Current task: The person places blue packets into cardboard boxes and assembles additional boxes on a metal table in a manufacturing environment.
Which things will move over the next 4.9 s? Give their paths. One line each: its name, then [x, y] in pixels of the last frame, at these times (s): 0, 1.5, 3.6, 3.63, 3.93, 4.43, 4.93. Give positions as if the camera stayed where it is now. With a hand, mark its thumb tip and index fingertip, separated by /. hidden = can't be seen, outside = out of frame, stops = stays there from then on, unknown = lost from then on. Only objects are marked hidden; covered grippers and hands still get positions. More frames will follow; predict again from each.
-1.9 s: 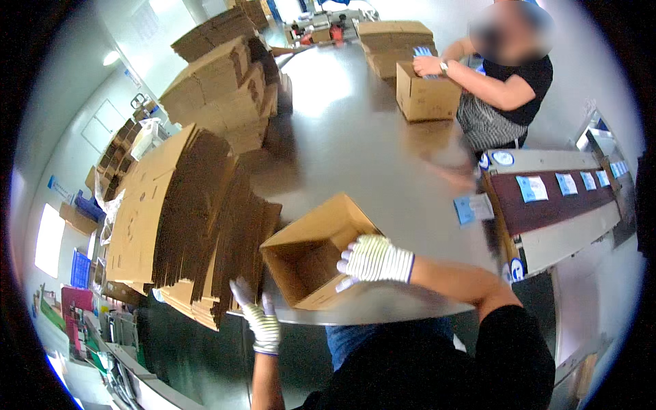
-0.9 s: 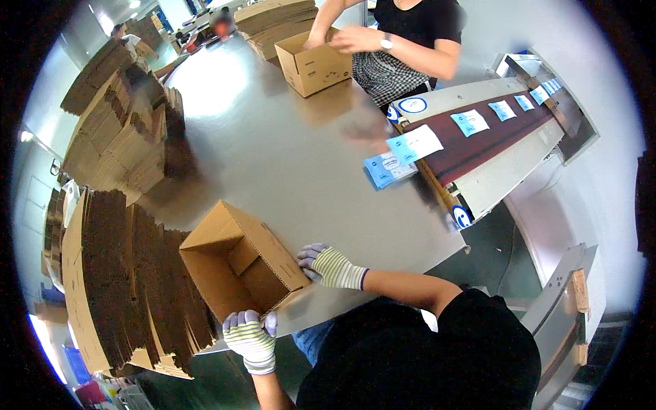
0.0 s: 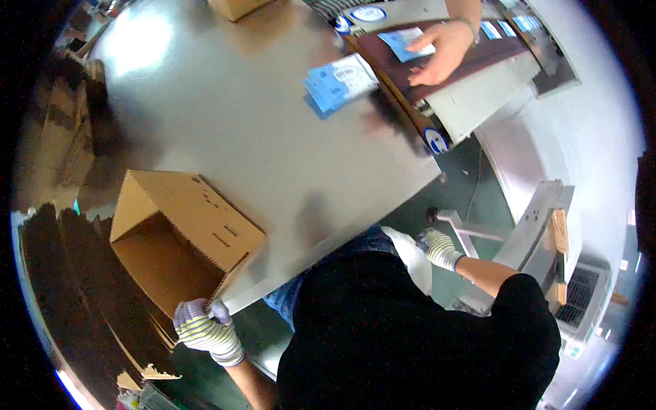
brown cardboard box: [182, 242] [177, 234] [172, 226] [170, 233] [171, 234] [172, 223] [162, 241]
bunch of blue packets: [339, 83] [339, 83] [347, 91] [340, 100] [322, 160] [187, 246] [205, 249]
left hand: [209, 295]/[204, 303] [218, 274]/[204, 293] [224, 264]/[210, 287] [223, 267]/[210, 289] [228, 259]/[214, 279] [259, 255]/[245, 273] [244, 273]/[233, 274]
right hand: [416, 252]/[418, 234] [387, 238]/[386, 230] [350, 87]/[346, 77] [350, 95]/[346, 84] [348, 169]/[333, 130] [214, 224]/[175, 217] [208, 267]/[161, 247]

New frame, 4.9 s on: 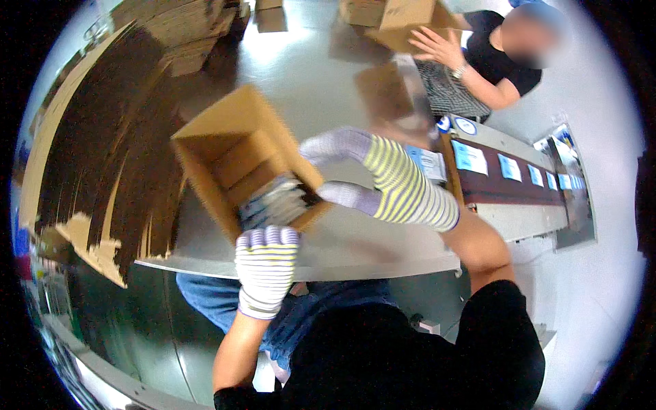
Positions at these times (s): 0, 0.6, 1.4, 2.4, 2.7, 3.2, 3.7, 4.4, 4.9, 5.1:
brown cardboard box: [249, 164] [289, 129] [274, 124] [254, 164] [244, 156] [267, 138] [279, 132] [266, 139] [247, 141] [246, 145]
bunch of blue packets: [426, 164] [426, 164] [433, 164] [253, 148] [257, 171] stops
bunch of blue packets: hidden hidden hidden hidden [423, 158] [423, 158] [423, 158] [423, 159] [384, 212] [384, 201]
left hand: [293, 241]/[286, 235] [281, 237]/[280, 224] [274, 244]/[281, 219] [306, 259]/[307, 231] [299, 255]/[298, 233] [286, 245]/[286, 226] [283, 247]/[281, 230] [284, 247]/[282, 228] [283, 242]/[282, 220] [285, 239]/[282, 219]
right hand: [325, 195]/[307, 151] [405, 174]/[405, 160] [446, 149]/[434, 136] [269, 160]/[255, 130] [273, 188]/[240, 133] [489, 142]/[492, 134] [505, 171]/[504, 161] [436, 167]/[428, 147] [400, 233]/[399, 196] [395, 203]/[390, 180]

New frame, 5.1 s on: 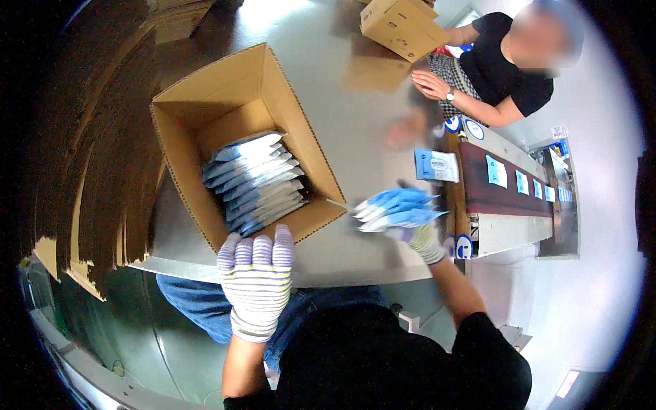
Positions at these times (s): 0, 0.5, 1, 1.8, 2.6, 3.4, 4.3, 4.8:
brown cardboard box: [246, 152] [238, 181] [213, 186] hidden hidden hidden hidden hidden
brown cardboard box: hidden hidden hidden hidden [284, 159] [266, 221] [219, 139] [233, 185]
bunch of blue packets: [397, 210] [245, 137] [244, 145] hidden hidden hidden hidden hidden
left hand: [282, 250]/[281, 229] [300, 272]/[298, 247] [249, 269]/[237, 242] unknown
right hand: [402, 208]/[397, 181] [301, 155]/[264, 100] [288, 293]/[257, 242] [251, 199]/[237, 166] [426, 115]/[415, 101] [355, 178]/[333, 151] [381, 123]/[395, 78] [273, 246]/[299, 214]

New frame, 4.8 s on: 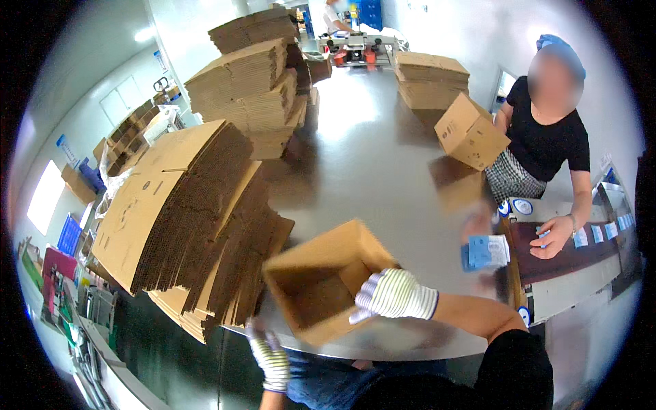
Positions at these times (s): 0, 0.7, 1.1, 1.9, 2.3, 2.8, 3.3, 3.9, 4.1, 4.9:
left hand: [269, 336]/[250, 319] [346, 330]/[332, 330] [343, 332]/[333, 326] [335, 330]/[327, 324] [338, 330]/[327, 322] [335, 330]/[327, 323] stops
right hand: [355, 322]/[375, 301] [357, 284]/[357, 284] stops

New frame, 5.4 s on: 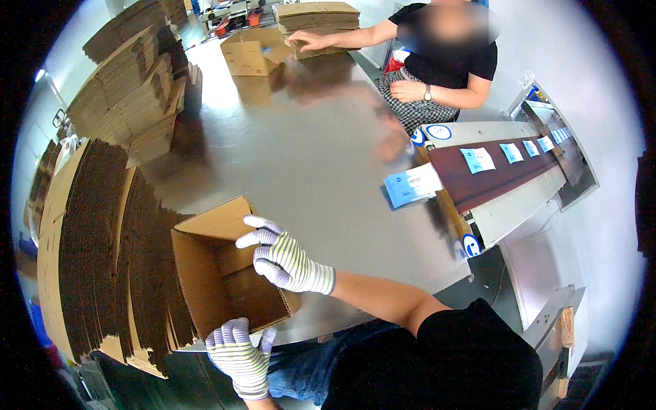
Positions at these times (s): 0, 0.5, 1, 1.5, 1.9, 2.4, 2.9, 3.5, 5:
brown cardboard box: [232, 269] [225, 271] [228, 267] [228, 269] [241, 270] [254, 276] [240, 273] [240, 275] [218, 298]
bunch of blue packets: [410, 188] [410, 188] [410, 188] [407, 202] [336, 242] [269, 302] [280, 298] stops
bunch of blue packets: hidden hidden hidden hidden [408, 188] [408, 188] [408, 188] [408, 188] [278, 224]
left hand: [273, 329]/[244, 325] [261, 330]/[246, 332] [270, 322]/[253, 329] [273, 322]/[256, 328] [292, 329]/[283, 325] [316, 334]/[310, 333] [294, 328]/[284, 326] stops
right hand: [256, 266]/[262, 264] [310, 243]/[306, 225] [415, 159]/[410, 151] [412, 206]/[416, 193] [349, 289]/[320, 269] [298, 315]/[274, 306] [367, 233]/[360, 213] [431, 153]/[431, 146] [310, 282]/[286, 194]

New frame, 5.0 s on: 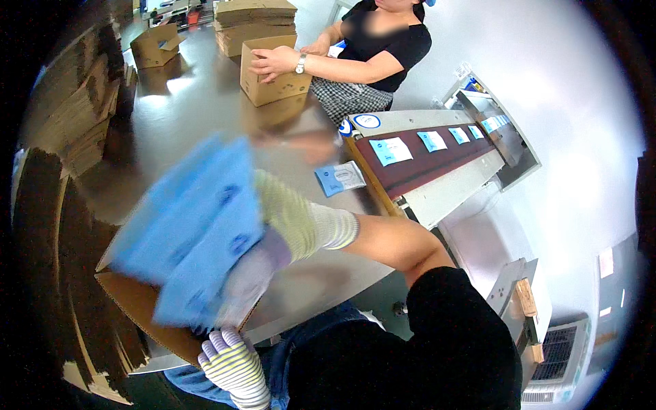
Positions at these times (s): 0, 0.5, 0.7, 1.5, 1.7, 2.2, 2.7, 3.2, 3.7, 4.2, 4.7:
brown cardboard box: [159, 313] [189, 280] [179, 281] [176, 279] [174, 278] [172, 278] [174, 276] [180, 279] [197, 277] [197, 274] [187, 266]
bunch of blue packets: [195, 231] [189, 281] stops
bunch of blue packets: [339, 178] [339, 178] [339, 178] [339, 178] [339, 178] [336, 180] [289, 240] [159, 333] [130, 283] [139, 282] [139, 282]
left hand: [237, 333]/[226, 333] [258, 340]/[251, 337] [241, 341]/[235, 337] [236, 334]/[220, 330] [233, 332]/[218, 330] [229, 331]/[217, 328] [236, 334]/[219, 325] [257, 340]/[245, 333] [264, 339]/[256, 334] [256, 339]/[245, 329] [204, 334]/[167, 315]
right hand: [234, 288]/[197, 198] [202, 307]/[166, 273] [217, 193]/[204, 162] [418, 139]/[418, 135] [410, 148]/[399, 136] [352, 172]/[344, 162] [313, 248]/[307, 219] [269, 307]/[256, 296] [172, 260]/[142, 243] [201, 255]/[190, 238] [235, 334]/[200, 320]

